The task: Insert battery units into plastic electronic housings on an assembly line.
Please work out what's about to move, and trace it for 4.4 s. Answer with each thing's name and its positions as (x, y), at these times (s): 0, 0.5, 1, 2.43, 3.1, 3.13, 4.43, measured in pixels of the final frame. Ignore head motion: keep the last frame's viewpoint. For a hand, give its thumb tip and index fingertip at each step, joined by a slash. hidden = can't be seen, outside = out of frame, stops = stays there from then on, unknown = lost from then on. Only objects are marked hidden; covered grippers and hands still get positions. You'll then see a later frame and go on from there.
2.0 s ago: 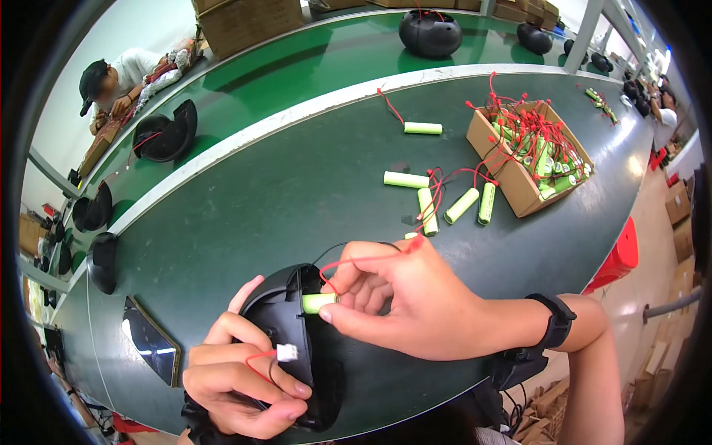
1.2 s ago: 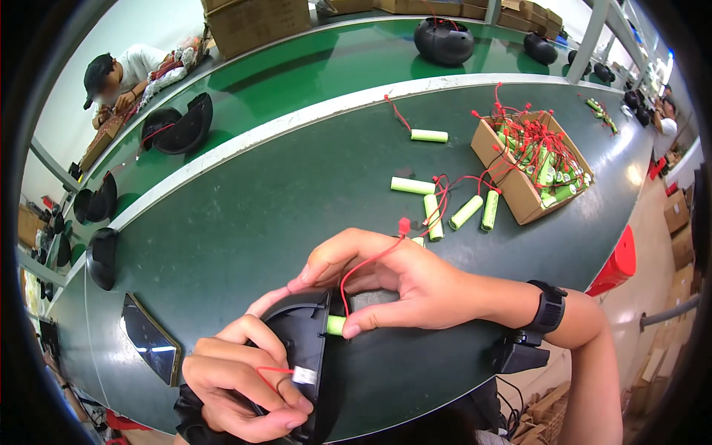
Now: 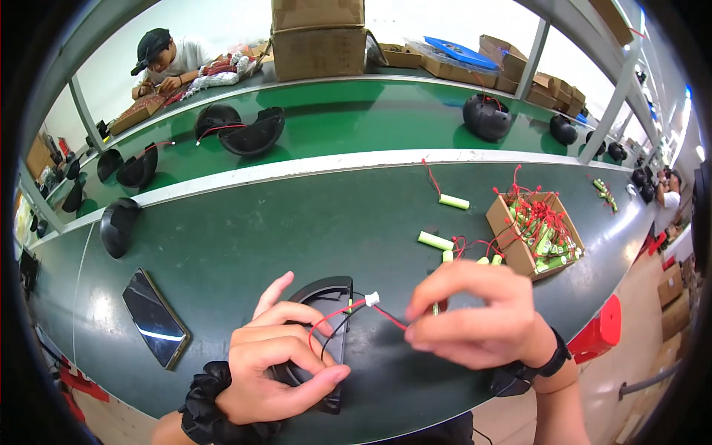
black housing half with wire lead: (320, 339) (328, 347) (331, 357) (346, 358) (257, 289) (254, 287) hidden
green battery with red lead: (350, 305) (354, 313) (358, 321) hidden hidden hidden hidden
black housing cover half: (118, 226) (118, 226) (118, 226) (118, 226) (118, 226) (118, 226) (334, 113)
left hand: (339, 368)/(317, 381) (359, 391)/(339, 393) (354, 393)/(339, 396) (375, 380)/(347, 392) (271, 253)/(257, 250) (272, 250)/(260, 242) (298, 219)/(284, 231)
right hand: (420, 334)/(417, 325) (357, 333)/(361, 315) (361, 339)/(327, 289) (371, 329)/(349, 294) (114, 169)/(85, 170) (114, 179)/(86, 187) (363, 78)/(345, 86)

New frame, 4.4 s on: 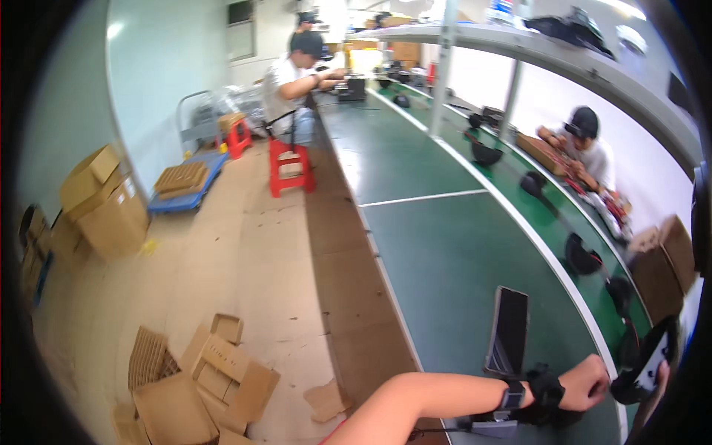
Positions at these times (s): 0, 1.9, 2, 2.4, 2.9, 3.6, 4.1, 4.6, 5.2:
black housing half with wire lead: hidden (553, 440) (553, 439) outside outside hidden hidden (581, 431) (570, 430)
black housing cover half: (645, 365) outside outside outside outside (585, 437) (594, 422) (594, 430) (579, 441)
left hand: (598, 397)/(591, 394) outside outside outside outside (594, 430)/(584, 425) outside/(603, 404) outside/(606, 406) outside/(605, 398)

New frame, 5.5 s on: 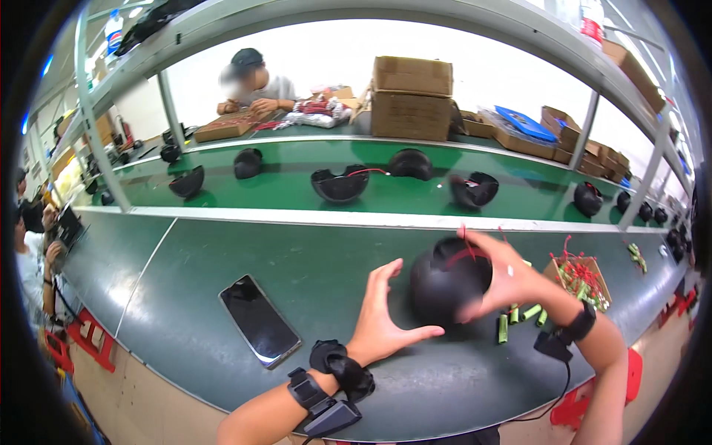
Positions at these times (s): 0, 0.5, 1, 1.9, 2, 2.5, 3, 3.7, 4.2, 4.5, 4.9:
black housing half with wire lead: (434, 284) (416, 164) (445, 188) stops
black housing cover half: (468, 280) (439, 165) (467, 189) stops
black housing half with wire lead: (474, 191) (474, 191) (474, 191) (477, 223) (455, 268) (442, 324) (459, 318) (447, 324) (445, 331) (448, 329) (427, 340)
green battery with red lead: (511, 289) (511, 289) (511, 289) (511, 289) (511, 289) (511, 289) (511, 289) (511, 289) (484, 283) (462, 318) (452, 323)
left hand: (438, 332)/(400, 260) (435, 335)/(419, 294) (433, 335)/(417, 298) (419, 328)/(402, 280) (431, 341)/(408, 279) (437, 368)/(438, 326) (440, 373)/(457, 346) (422, 323)/(407, 338) (409, 313)/(404, 331) (411, 311)/(407, 330) (421, 321)/(419, 337)
right hand: (465, 318)/(464, 231) (421, 176)/(434, 147) (429, 150)/(457, 131) (470, 209)/(473, 208) (447, 251)/(451, 251) (460, 337)/(463, 332) (467, 335)/(466, 324) (517, 262)/(520, 246) (485, 294)/(482, 274) (465, 324)/(468, 317) (463, 337)/(454, 322)

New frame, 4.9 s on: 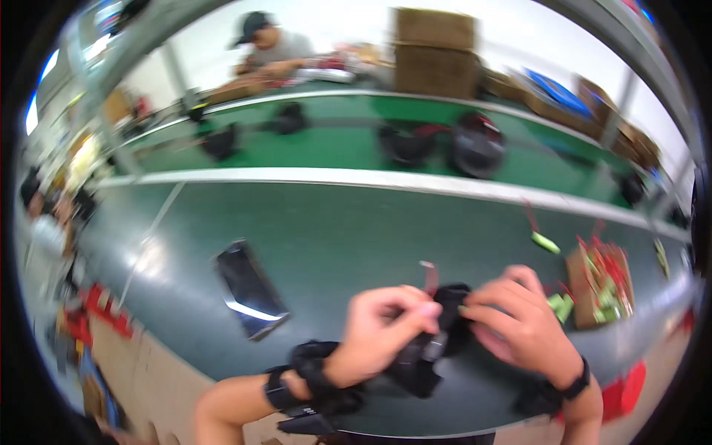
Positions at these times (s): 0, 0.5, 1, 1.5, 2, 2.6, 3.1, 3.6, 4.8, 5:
black housing half with wire lead: (432, 339) (445, 344) (446, 351) (446, 369) (469, 337) (443, 339) (444, 343) (446, 352) (437, 356) (438, 357)
green battery with red lead: (469, 310) (499, 323) (492, 335) hidden hidden (481, 325) (480, 331) (482, 337) hidden hidden
left hand: (432, 308)/(428, 325) (469, 301)/(455, 320) (473, 313)/(455, 330) (483, 336)/(461, 346) (482, 362)/(460, 358) (450, 370)/(441, 372) (459, 394)/(452, 391) (458, 400)/(452, 397) (458, 391)/(447, 396) (453, 388)/(444, 395)
right hand: (480, 329)/(471, 312) (500, 326)/(496, 320) (496, 338)/(495, 312) (494, 338)/(494, 322) (508, 315)/(509, 306) (497, 329)/(501, 320) (476, 377)/(471, 367) (482, 348)/(470, 306) (469, 339)/(469, 308) (481, 343)/(469, 311)

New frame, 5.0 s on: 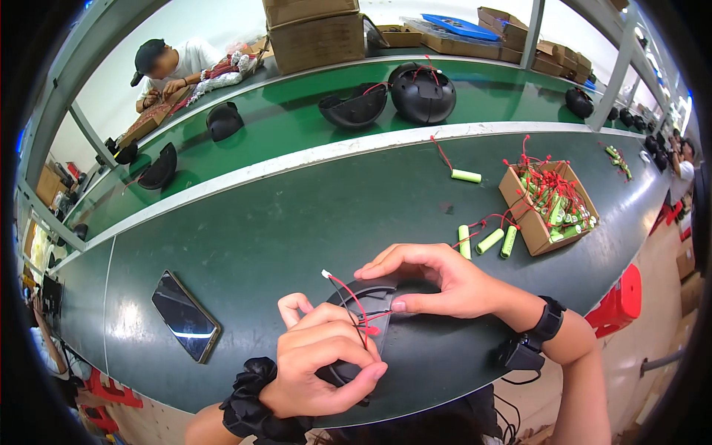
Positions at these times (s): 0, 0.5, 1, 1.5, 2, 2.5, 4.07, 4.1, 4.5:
black housing half with wire lead: (358, 332) (360, 329) (336, 307) (273, 248) (268, 235) (277, 244) (306, 308) stops
black housing cover half: (224, 121) (224, 121) (224, 121) (224, 121) (256, 114) (282, 124) (369, 310) stops
left hand: (380, 362)/(367, 373) (382, 362)/(369, 372) (363, 329)/(352, 336) (302, 254)/(289, 263) (301, 242)/(283, 264) (299, 240)/(283, 260) (324, 318)/(302, 331) stops
right hand: (394, 306)/(368, 277) (393, 314)/(368, 279) (363, 285)/(335, 248) (225, 113)/(231, 93) (251, 114)/(261, 96) (329, 138)/(281, 86) (379, 371)/(366, 242) (379, 371)/(366, 241) (379, 373)/(361, 244)

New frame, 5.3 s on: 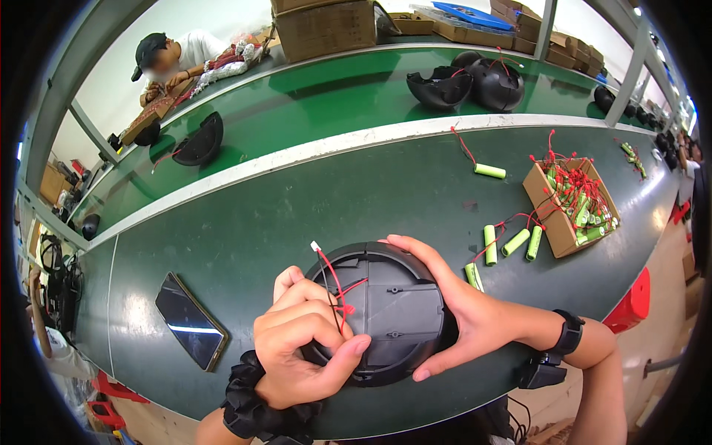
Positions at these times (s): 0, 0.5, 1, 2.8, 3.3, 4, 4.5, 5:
black housing half with wire lead: (339, 314) (349, 298) (345, 287) (375, 286) (393, 326) (385, 299) (392, 298) (393, 295)
black housing cover half: (405, 314) (395, 299) (395, 289) (410, 319) (432, 356) (402, 349) stops
left hand: (363, 332)/(336, 354) (374, 378)/(344, 351) (379, 378)/(277, 246) (384, 378)/(351, 235) (389, 411)/(394, 269) (386, 395)/(373, 255) (382, 409)/(373, 259) (384, 401)/(378, 259)
right hand: (415, 379)/(396, 236) (410, 376)/(361, 244) (400, 369)/(371, 234) (469, 245)/(400, 225) (430, 241)/(392, 270) (458, 343)/(400, 239) (422, 376)/(408, 245) (545, 185)/(518, 215)

